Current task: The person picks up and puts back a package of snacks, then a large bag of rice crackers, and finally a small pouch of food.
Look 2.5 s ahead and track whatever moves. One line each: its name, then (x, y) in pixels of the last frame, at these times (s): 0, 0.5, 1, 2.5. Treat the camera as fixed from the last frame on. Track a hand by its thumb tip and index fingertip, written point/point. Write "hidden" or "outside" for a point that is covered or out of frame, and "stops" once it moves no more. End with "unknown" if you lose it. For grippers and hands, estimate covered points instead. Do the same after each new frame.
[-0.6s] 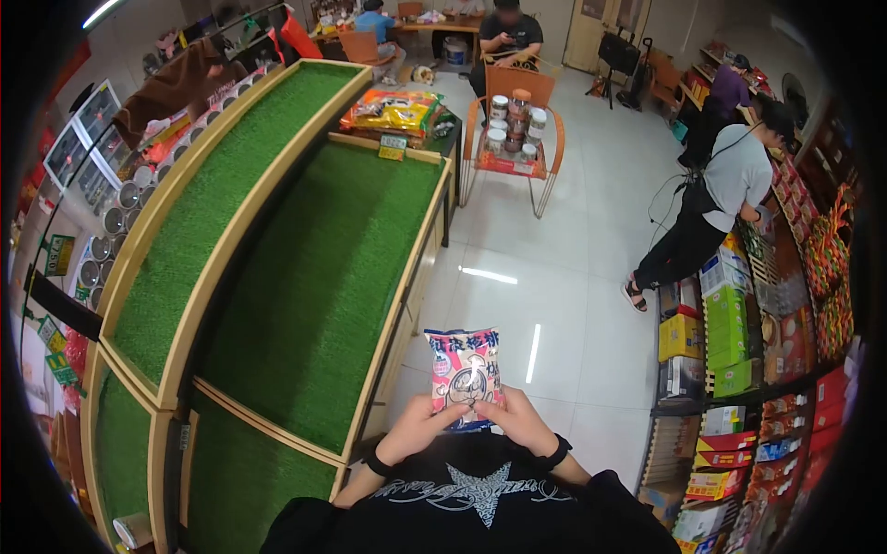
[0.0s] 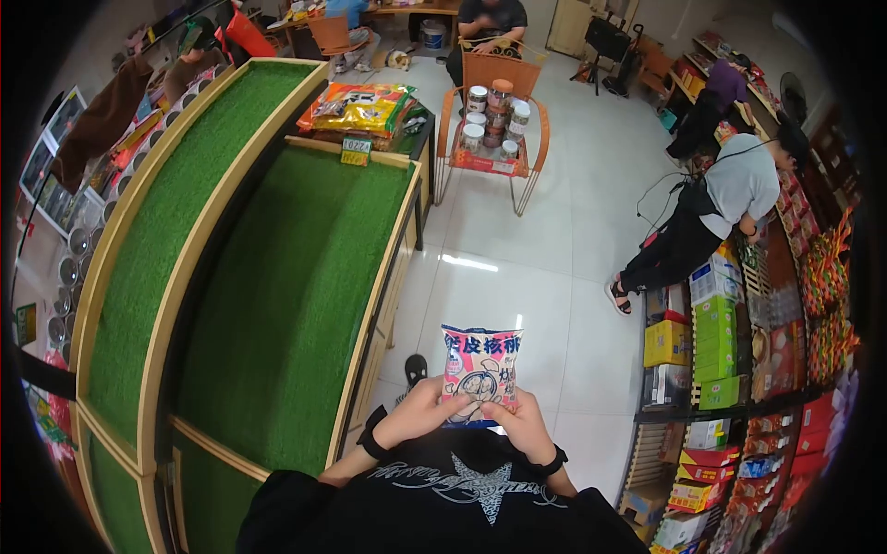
pink and white snack packet: (480, 373) (465, 250) (482, 169) (407, 86)
left hand: (467, 399)/(473, 388) (454, 261)/(459, 265) (480, 180)/(479, 186) (403, 91)/(394, 88)
right hand: (483, 404)/(481, 393) (468, 274)/(464, 271) (494, 174)/(488, 176) (425, 88)/(418, 85)

